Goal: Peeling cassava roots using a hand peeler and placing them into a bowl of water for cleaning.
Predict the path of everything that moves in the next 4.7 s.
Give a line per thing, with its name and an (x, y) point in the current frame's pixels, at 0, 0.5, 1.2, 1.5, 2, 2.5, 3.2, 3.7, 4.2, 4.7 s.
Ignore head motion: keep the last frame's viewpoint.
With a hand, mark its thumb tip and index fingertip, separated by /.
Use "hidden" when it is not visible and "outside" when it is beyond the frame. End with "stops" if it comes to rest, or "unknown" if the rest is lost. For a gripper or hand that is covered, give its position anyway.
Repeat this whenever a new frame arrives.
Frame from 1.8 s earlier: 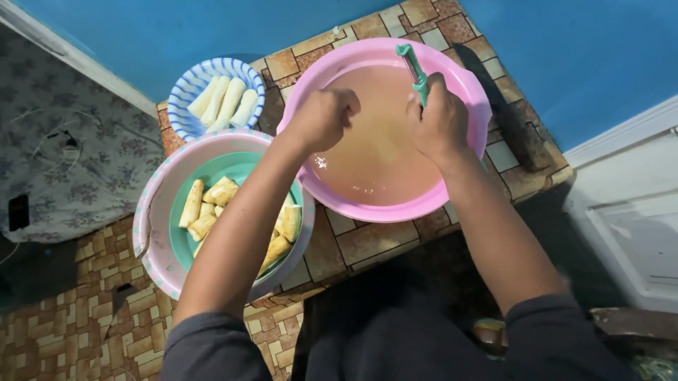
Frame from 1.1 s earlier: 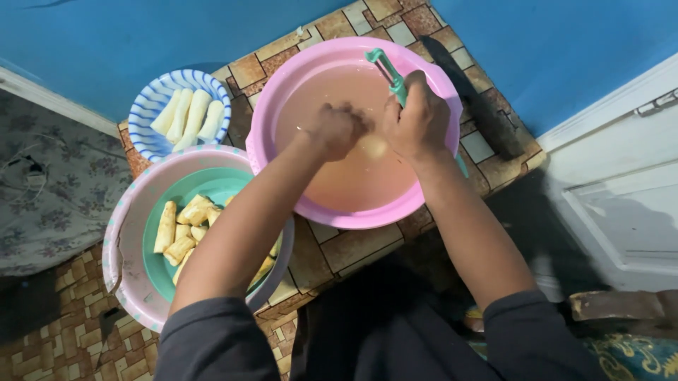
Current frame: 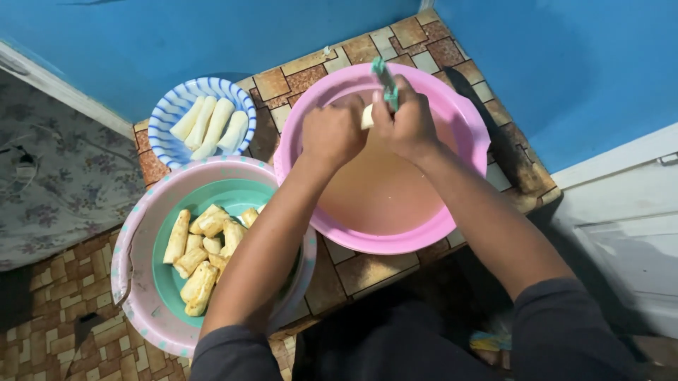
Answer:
green hand peeler: (390, 90) (405, 72) (362, 156) (380, 91) (376, 102) (370, 145) (376, 131) (369, 97) (353, 113) (353, 106)
peeled white cassava piece: (367, 117) (377, 116) (364, 139) (373, 136) (367, 137) (361, 139) (365, 142) (335, 126) stops
left hand: (366, 128)/(355, 113) (352, 118)/(352, 115) (368, 161)/(363, 153) (356, 126)/(353, 124) (343, 164)/(342, 164) (378, 161)/(369, 149) (371, 159)/(366, 155) (347, 136)/(342, 126) (339, 128)/(331, 103) (340, 131)/(333, 108)
right hand: (374, 93)/(388, 101) (398, 88)/(395, 99) (360, 142)/(375, 143) (374, 101)/(375, 110) (378, 116)/(386, 104) (361, 139)/(365, 132) (372, 131)/(371, 128) (378, 112)/(379, 112) (367, 124)/(369, 118) (365, 118)/(368, 115)

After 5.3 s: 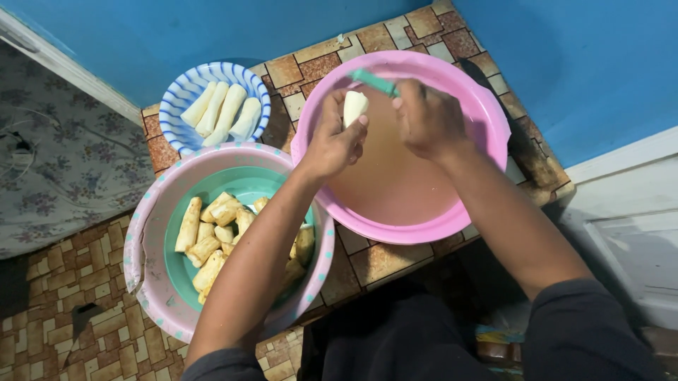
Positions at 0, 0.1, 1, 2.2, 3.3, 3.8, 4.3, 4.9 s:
green hand peeler: (386, 87) (372, 105) (369, 105) (367, 105) (384, 85) (375, 100) (392, 88) (406, 114)
peeled white cassava piece: (354, 110) (351, 112) (353, 109) (353, 110) (357, 107) (353, 112) (350, 108) (338, 98)
left hand: (362, 118)/(355, 94) (363, 117)/(354, 92) (362, 121)/(361, 109) (359, 115)/(356, 101) (363, 115)/(353, 116) (365, 119)/(355, 104) (356, 123)/(345, 105) (340, 104)/(343, 100)
right hand: (400, 98)/(403, 102) (391, 112)/(391, 113) (382, 116)/(390, 111) (384, 112)/(390, 113) (398, 101)/(400, 88) (392, 108)/(392, 100) (406, 102)/(405, 88) (423, 117)/(423, 122)

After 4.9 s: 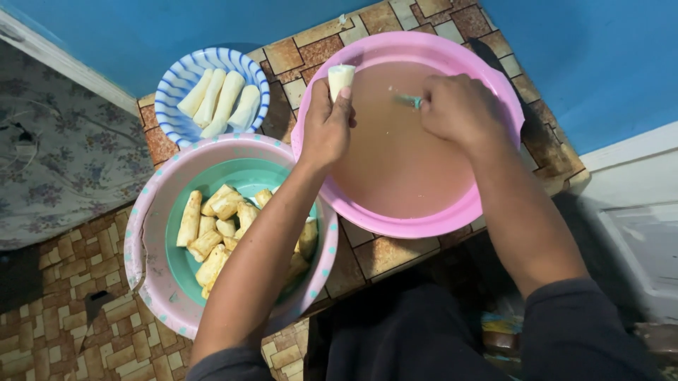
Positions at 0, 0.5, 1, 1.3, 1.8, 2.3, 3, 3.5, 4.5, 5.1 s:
green hand peeler: (413, 102) (407, 75) (398, 65) (383, 84) (378, 85) (378, 93) (377, 100) (374, 104) (404, 75) (380, 94)
peeled white cassava piece: (340, 85) (349, 91) (357, 97) (357, 99) (356, 98) (356, 103) (357, 113) (357, 118) (363, 103) (360, 103)
left hand: (343, 92)/(346, 87) (360, 100)/(355, 86) (366, 110)/(357, 92) (368, 109)/(358, 91) (368, 102)/(358, 84) (376, 104)/(353, 103) (376, 113)/(363, 110) (386, 122)/(376, 122) (374, 114)/(368, 92) (378, 99)/(363, 95)
right hand: (431, 104)/(431, 110) (423, 87)/(422, 74) (412, 82)/(421, 73) (398, 93)/(402, 92) (396, 93)/(386, 85) (392, 107)/(375, 89) (393, 114)/(371, 93) (390, 120)/(369, 98) (416, 91)/(419, 77) (395, 106)/(373, 85)

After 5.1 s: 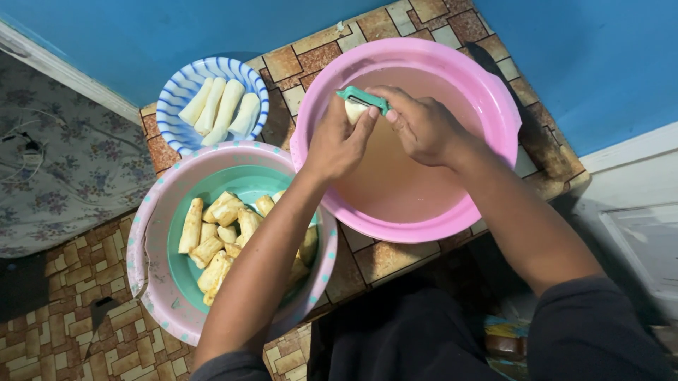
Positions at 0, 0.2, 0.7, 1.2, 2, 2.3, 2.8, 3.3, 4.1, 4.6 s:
green hand peeler: (375, 102) (373, 103) (372, 110) (372, 111) (371, 113) (371, 117) (372, 111) (378, 100) (392, 87) (374, 105)
peeled white cassava piece: (355, 111) (353, 115) (352, 123) (352, 126) (353, 128) (353, 129) (351, 123) (360, 114) (359, 112) (354, 116)
left hand: (373, 107)/(358, 103) (372, 112)/(359, 108) (373, 122)/(365, 118) (375, 123)/(372, 127) (374, 126)/(362, 124) (379, 132)/(377, 134) (371, 120)/(365, 121) (376, 113)/(367, 112) (372, 124)/(369, 100) (375, 116)/(366, 105)
right hand: (390, 114)/(368, 93) (386, 116)/(365, 94) (389, 119)/(364, 100) (388, 121)/(364, 105) (388, 125)/(367, 110) (389, 127)/(369, 115) (387, 120)/(370, 116) (389, 112)/(374, 99) (408, 102)/(393, 90) (386, 115)/(362, 84)

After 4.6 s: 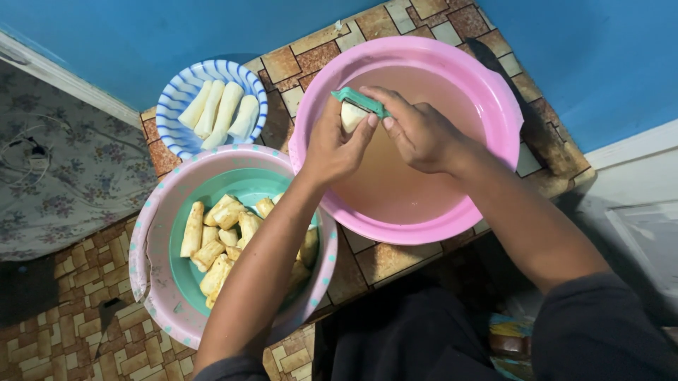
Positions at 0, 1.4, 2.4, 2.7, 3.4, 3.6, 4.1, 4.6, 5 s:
green hand peeler: (372, 106) (378, 99) (439, 134) (412, 98) (380, 105) (376, 102) (381, 114) (375, 125) (368, 129)
peeled white cassava piece: (352, 117) (354, 137) (359, 146) (370, 143) (343, 128) (340, 125) (352, 127) (353, 130) (349, 138)
left hand: (373, 117)/(363, 106) (375, 157)/(362, 165) (365, 182)/(365, 163) (375, 164)/(379, 134) (347, 133)/(347, 114) (344, 133)/(344, 113) (366, 134)/(355, 113) (369, 136)/(352, 118) (371, 140)/(354, 132)
right hand: (384, 116)/(359, 85) (396, 115)/(376, 90) (452, 150)/(450, 140) (427, 118)/(423, 102) (392, 121)/(371, 116) (388, 119)/(366, 113) (395, 127)/(373, 109) (385, 136)/(362, 109) (379, 142)/(355, 116)

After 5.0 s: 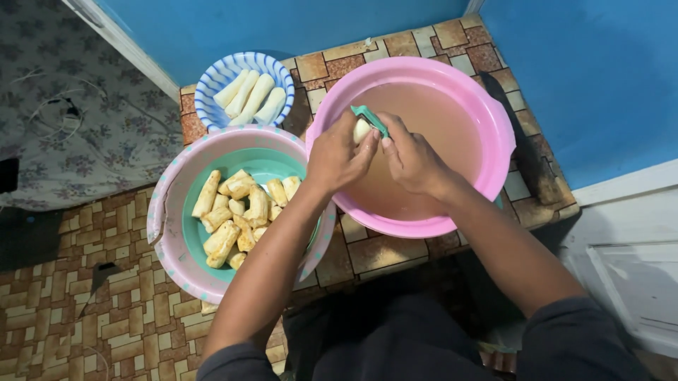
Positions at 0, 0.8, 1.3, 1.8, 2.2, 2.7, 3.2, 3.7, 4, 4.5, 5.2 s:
green hand peeler: (377, 124) (374, 134) (370, 127) (373, 129) (377, 125) (377, 130) (413, 130) (410, 107) (398, 112) (381, 118) (375, 122)
peeled white cassava piece: (360, 131) (356, 142) (354, 137) (354, 138) (357, 136) (364, 140) (368, 142) (367, 128) stops
left hand: (378, 135)/(365, 127) (376, 143)/(372, 140) (377, 148)/(359, 131) (372, 143)/(360, 145) (374, 137)/(364, 135) (377, 143)/(365, 142) (368, 149)/(364, 136) (373, 138)/(371, 120) (373, 140)/(364, 120) (369, 129)/(362, 126) (376, 132)/(361, 127)
right hand: (385, 137)/(368, 112) (387, 146)/(370, 132) (378, 141)/(364, 120) (385, 143)/(368, 123) (388, 139)/(377, 127) (386, 146)/(380, 129) (420, 143)/(418, 131) (423, 123)/(422, 115) (403, 125)/(402, 109) (395, 130)/(381, 110) (382, 136)/(372, 112)

